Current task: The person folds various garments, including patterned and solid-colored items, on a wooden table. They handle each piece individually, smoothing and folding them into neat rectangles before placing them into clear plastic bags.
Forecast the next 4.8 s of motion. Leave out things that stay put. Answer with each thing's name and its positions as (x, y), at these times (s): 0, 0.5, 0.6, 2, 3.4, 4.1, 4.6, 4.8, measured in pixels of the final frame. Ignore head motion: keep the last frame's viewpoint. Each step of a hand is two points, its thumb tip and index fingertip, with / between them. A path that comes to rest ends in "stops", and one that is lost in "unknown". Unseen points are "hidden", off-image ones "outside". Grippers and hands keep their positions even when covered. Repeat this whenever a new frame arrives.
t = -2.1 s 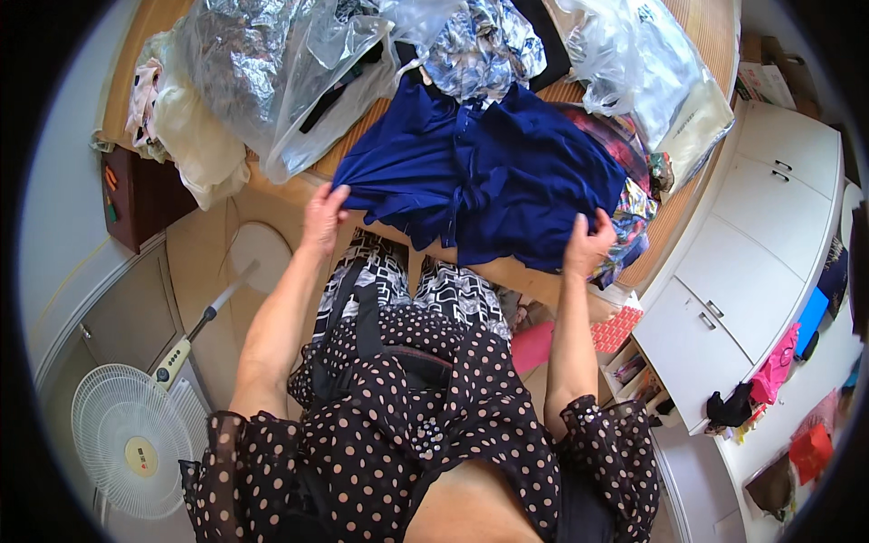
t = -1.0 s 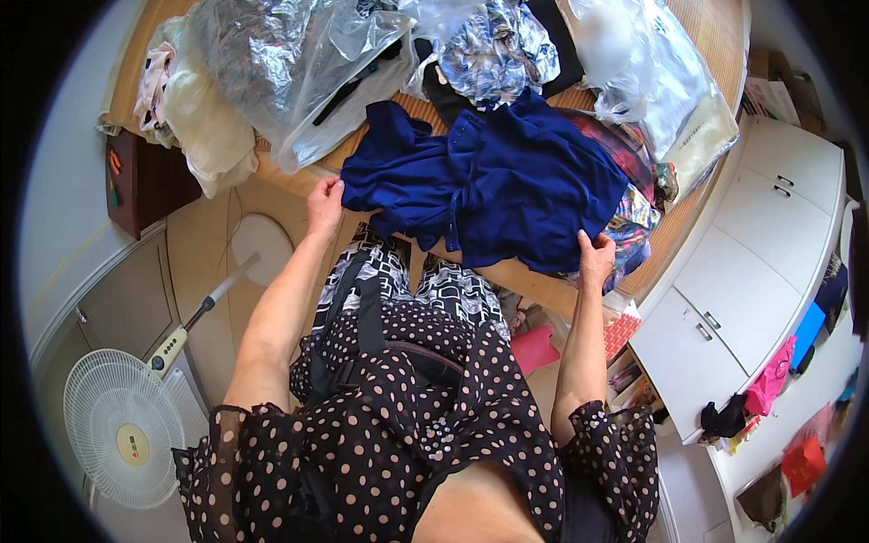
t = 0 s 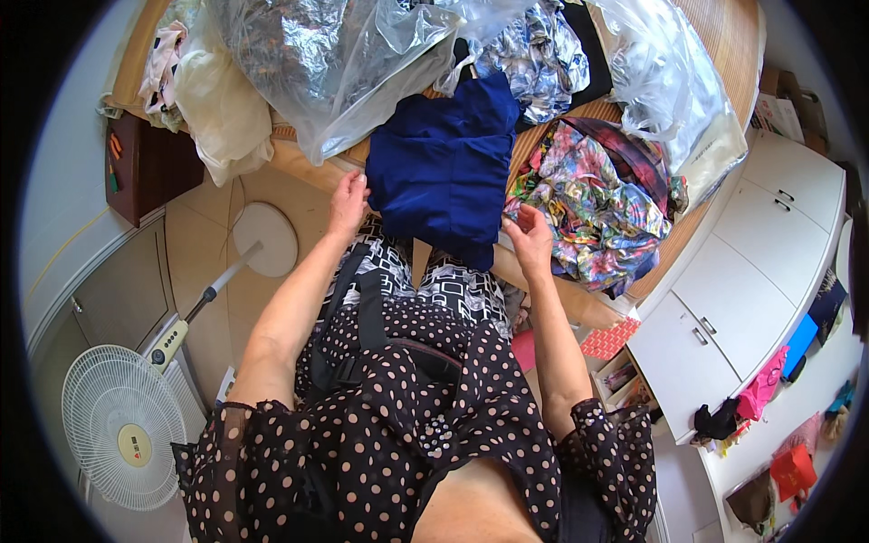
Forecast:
navy blue garment: (441, 166) (441, 167) (444, 168) (455, 170) (483, 183) (392, 118) outside outside
clear plastic bag of dark clothes: (337, 65) (337, 65) (337, 65) (337, 65) (337, 65) (284, 10) outside (297, 5)
left hand: (360, 174)/(360, 169) (380, 182)/(374, 159) (371, 181)/(366, 160) (397, 161)/(397, 150) (406, 207)/(381, 164) (332, 110)/(326, 82) (326, 110)/(333, 76) (333, 127)/(344, 92)
right hand: (504, 219)/(517, 206) (466, 202)/(468, 189) (473, 210)/(471, 191) (506, 205)/(512, 188) (486, 204)/(464, 195) (395, 76)/(363, 67) outside outside

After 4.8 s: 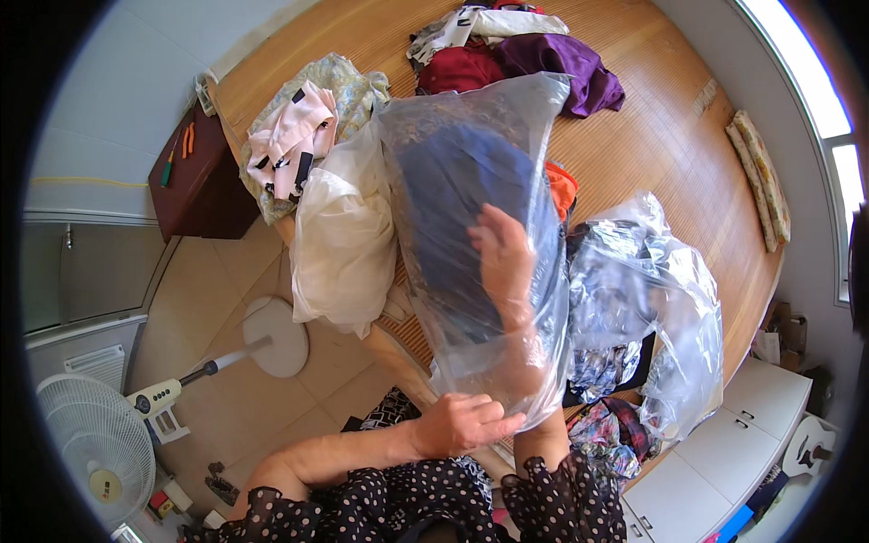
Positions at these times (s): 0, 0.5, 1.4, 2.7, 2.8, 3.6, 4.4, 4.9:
clear plastic bag of dark clothes: (478, 238) (485, 221) (484, 257) stops
blue and white floral garment: (604, 364) (604, 364) (602, 343) (569, 428) (569, 426) (570, 432) (553, 429) (553, 427)
black garment with butterflies: (641, 364) (641, 364) (641, 364) (641, 364) (641, 364) (641, 364) (620, 331) (630, 351)
left hand: (499, 428)/(525, 417) (502, 396)/(522, 382) (529, 430)/(536, 418) (543, 384)/(532, 372) (545, 384)/(534, 372) (556, 429)/(560, 423) (582, 317)/(588, 309) (595, 356)/(615, 341)
right hand: (481, 224)/(482, 205) (472, 188)/(491, 164) (598, 362)/(610, 366) (594, 436)/(606, 426) (601, 422)/(611, 413) (565, 396)/(588, 386) (572, 407)/(588, 392) (572, 407)/(587, 395)

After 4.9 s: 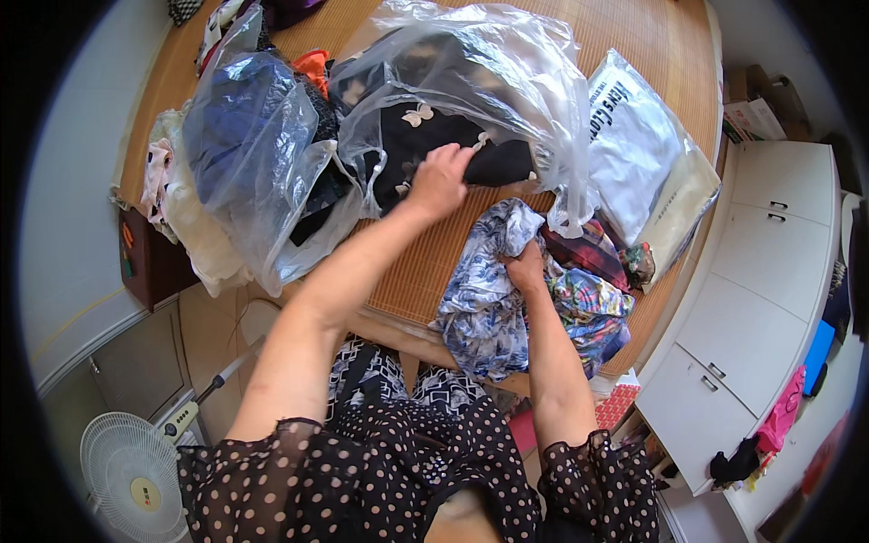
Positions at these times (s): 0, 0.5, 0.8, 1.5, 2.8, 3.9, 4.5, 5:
blue and white floral garment: (486, 288) (485, 293) (482, 296) (491, 343) (496, 329) (496, 329) (496, 329) (501, 322)
black garment with butterflies: (441, 143) (424, 134) (437, 161) (390, 439) (388, 256) (393, 252) (407, 246) (405, 242)
left hand: (459, 181)/(469, 151) (449, 136)/(440, 125) (420, 204)/(431, 184) (293, 385)/(277, 330) (342, 311)/(331, 297) (350, 299)/(351, 288) (335, 297)/(321, 291) (317, 281)/(318, 277)
right hand: (499, 256)/(516, 236) (499, 257)/(514, 233) (499, 256)/(510, 232) (545, 262)/(545, 246) (484, 271)/(486, 267) (465, 266)/(476, 256) (545, 313)/(557, 308) (512, 326)/(524, 314)

